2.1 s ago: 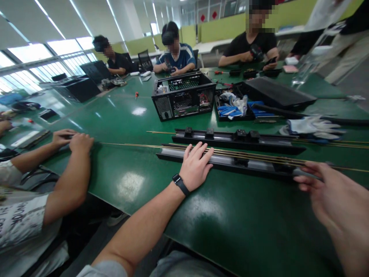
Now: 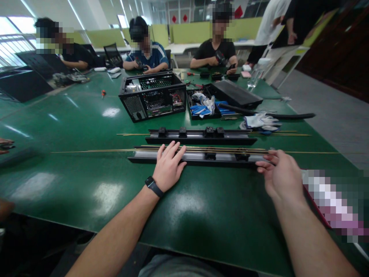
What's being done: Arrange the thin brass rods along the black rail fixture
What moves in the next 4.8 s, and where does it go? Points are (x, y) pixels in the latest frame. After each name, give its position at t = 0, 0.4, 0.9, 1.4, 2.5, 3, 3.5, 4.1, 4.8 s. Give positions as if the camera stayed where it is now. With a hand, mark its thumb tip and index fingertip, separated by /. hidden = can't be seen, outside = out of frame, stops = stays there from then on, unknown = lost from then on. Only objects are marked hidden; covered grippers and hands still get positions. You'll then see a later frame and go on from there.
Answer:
right hand: (274, 148)/(272, 151) (271, 148)/(262, 151) (261, 145)/(255, 152) (264, 147)/(255, 152) (262, 145)/(254, 151) (267, 150)/(256, 151) (268, 149)/(257, 151) (263, 145)/(255, 152) (267, 146)/(255, 151)

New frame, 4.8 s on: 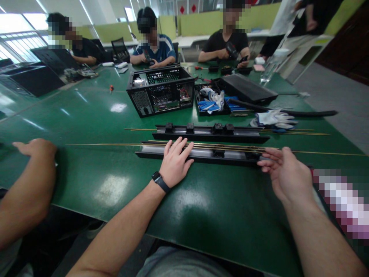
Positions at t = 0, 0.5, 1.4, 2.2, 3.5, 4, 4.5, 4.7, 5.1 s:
right hand: (282, 145)/(267, 150) (282, 143)/(267, 150) (292, 148)/(282, 151) (282, 143)/(267, 150) (281, 142)/(267, 150) (292, 146)/(284, 151) (274, 143)/(266, 151) (275, 142)/(266, 151) (277, 143)/(266, 150)

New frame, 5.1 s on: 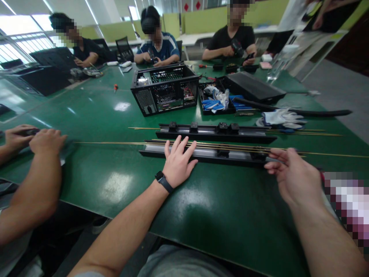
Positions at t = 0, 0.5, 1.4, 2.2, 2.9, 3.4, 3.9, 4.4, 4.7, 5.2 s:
right hand: (285, 144)/(273, 151) (288, 147)/(274, 151) (286, 144)/(273, 151) (284, 144)/(273, 151) (288, 145)/(274, 151) (293, 151)/(282, 151) (283, 145)/(272, 151) (290, 150)/(277, 151) (294, 146)/(285, 151) (283, 145)/(272, 151)

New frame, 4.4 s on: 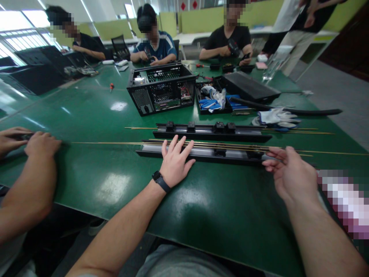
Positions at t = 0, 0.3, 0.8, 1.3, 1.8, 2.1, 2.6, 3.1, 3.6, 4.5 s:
right hand: (285, 148)/(272, 149) (289, 144)/(280, 149) (278, 143)/(268, 150) (284, 144)/(274, 149) (280, 145)/(271, 149) (276, 141)/(268, 150) (283, 143)/(273, 149) (280, 143)/(272, 150) (278, 144)/(269, 149) (274, 141)/(268, 150)

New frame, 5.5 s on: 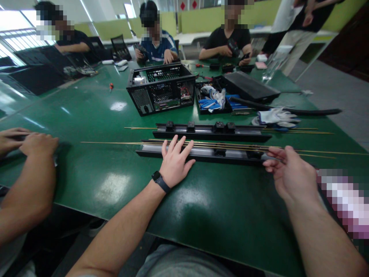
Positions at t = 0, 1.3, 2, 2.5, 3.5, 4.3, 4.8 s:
right hand: (283, 144)/(273, 149) (284, 142)/(275, 149) (275, 141)/(267, 150) (282, 145)/(273, 149) (279, 144)/(269, 149) (283, 143)/(276, 148) (272, 142)/(266, 150)

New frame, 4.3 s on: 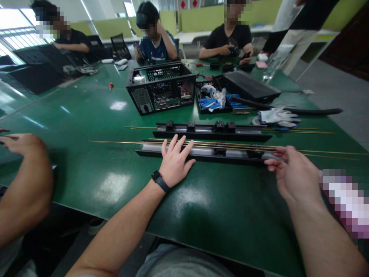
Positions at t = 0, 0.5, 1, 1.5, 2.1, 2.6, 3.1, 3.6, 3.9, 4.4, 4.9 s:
right hand: (284, 142)/(277, 148) (273, 142)/(267, 150) (280, 142)/(271, 149) (281, 141)/(275, 149) (277, 141)/(268, 149) (282, 141)/(277, 149) (272, 142)/(268, 150) (277, 142)/(272, 149) (279, 141)/(277, 149) (271, 143)/(267, 150) (276, 141)/(273, 150)

